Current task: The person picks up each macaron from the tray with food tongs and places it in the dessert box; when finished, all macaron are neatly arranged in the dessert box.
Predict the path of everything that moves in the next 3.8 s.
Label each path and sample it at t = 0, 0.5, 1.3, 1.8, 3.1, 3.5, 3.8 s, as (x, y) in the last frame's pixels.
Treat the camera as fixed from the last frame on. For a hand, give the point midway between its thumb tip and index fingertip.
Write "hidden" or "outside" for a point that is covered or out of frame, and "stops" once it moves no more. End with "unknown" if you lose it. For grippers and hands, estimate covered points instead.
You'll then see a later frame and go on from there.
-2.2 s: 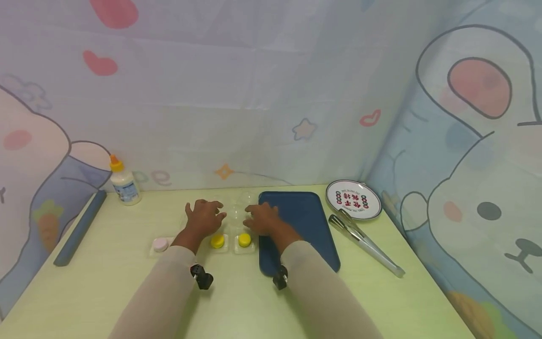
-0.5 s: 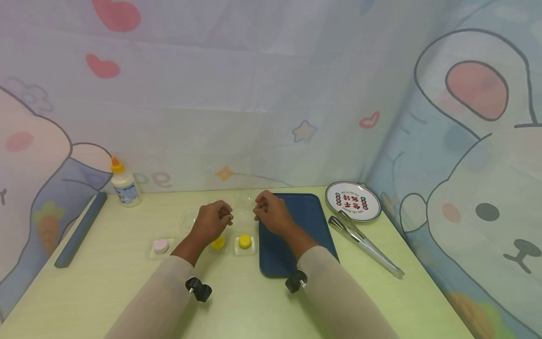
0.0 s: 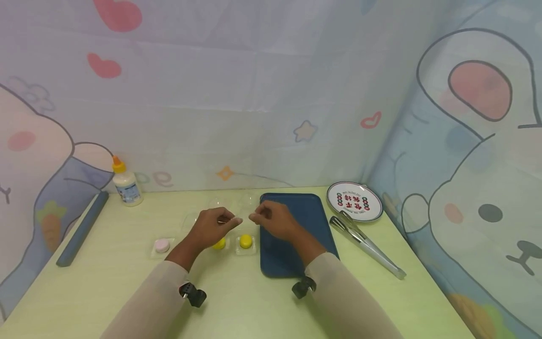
clear plastic dome lid: (246, 218) (246, 229) (246, 238) stops
left hand: (238, 218) (239, 226) (241, 233) stops
right hand: (252, 214) (253, 224) (252, 233) stops

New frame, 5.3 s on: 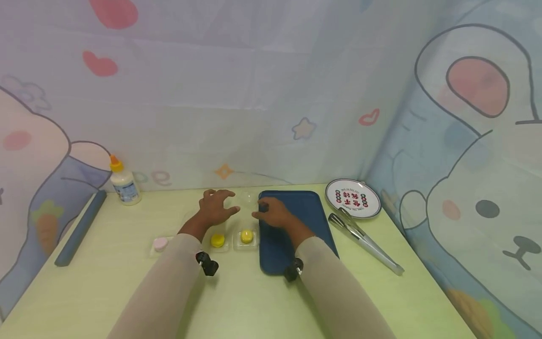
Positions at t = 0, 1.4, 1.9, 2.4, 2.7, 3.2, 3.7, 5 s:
clear plastic dome lid: (248, 197) (249, 198) (249, 198) (248, 201) (244, 205) (234, 209) (226, 216) (217, 235)
left hand: (237, 199) (244, 197) (243, 192) (238, 194) (234, 198) (228, 203) (221, 211) (215, 233)
right hand: (255, 206) (252, 201) (254, 200) (257, 200) (254, 200) (244, 205) (236, 211) (223, 232)

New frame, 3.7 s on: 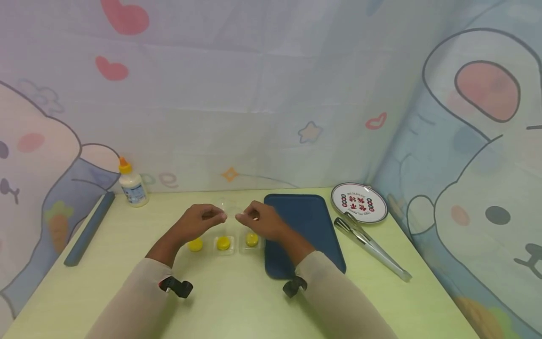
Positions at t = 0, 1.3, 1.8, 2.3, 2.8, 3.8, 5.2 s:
clear plastic dome lid: (231, 218) (223, 238) (223, 241) stops
left hand: (227, 214) (221, 235) (220, 236) (221, 237) (221, 237) (196, 212) (192, 205)
right hand: (241, 214) (228, 235) (228, 236) (229, 238) (230, 236) (216, 220) (209, 213)

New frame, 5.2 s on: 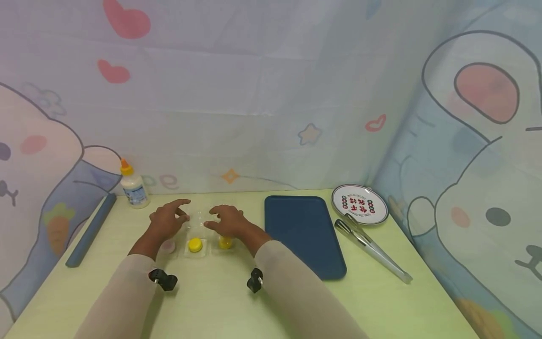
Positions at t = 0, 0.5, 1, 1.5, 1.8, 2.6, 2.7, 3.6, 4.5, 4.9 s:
clear plastic dome lid: (197, 219) (202, 212) (203, 217) (195, 223) (192, 229) (191, 239) (191, 239) (197, 243) stops
left hand: (193, 207) (195, 199) (197, 208) (191, 218) (190, 222) (190, 234) (191, 236) (195, 240) (196, 240) (201, 224)
right hand: (209, 214) (216, 205) (214, 209) (207, 218) (204, 223) (199, 233) (200, 234) (204, 238) (205, 238) (209, 223)

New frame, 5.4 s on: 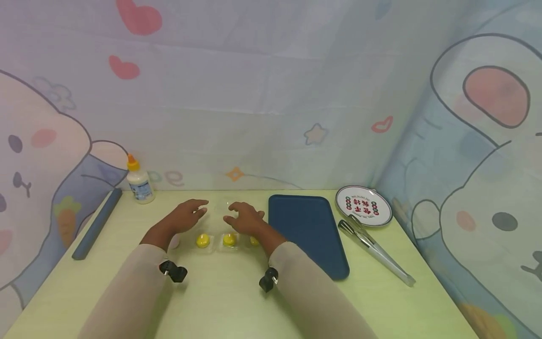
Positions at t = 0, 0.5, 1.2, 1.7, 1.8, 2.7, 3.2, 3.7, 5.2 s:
clear plastic dome lid: (224, 204) (224, 204) (225, 205) (224, 205) (225, 205) (221, 210) (216, 211) (207, 210) (172, 236)
left hand: (209, 204) (214, 202) (218, 203) (216, 202) (216, 203) (213, 205) (207, 205) (203, 205) (171, 229)
right hand: (228, 210) (232, 207) (234, 206) (237, 205) (238, 205) (232, 207) (228, 204) (218, 204) (183, 229)

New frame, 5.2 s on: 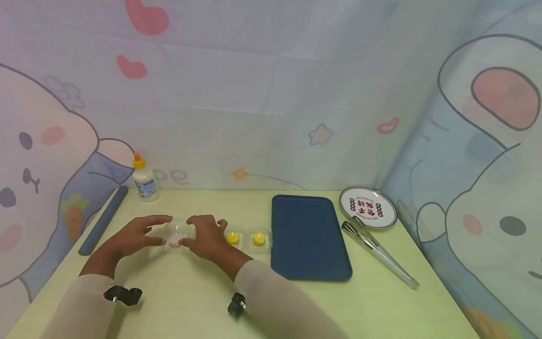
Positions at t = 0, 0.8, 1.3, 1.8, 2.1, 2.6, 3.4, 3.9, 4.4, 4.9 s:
left hand: (175, 226) (174, 232) (174, 234) (175, 236) (176, 235) (172, 228) (182, 243) stops
right hand: (187, 227) (187, 234) (188, 237) (190, 236) (190, 234) (218, 225) (293, 240) (321, 243) (324, 246) unknown

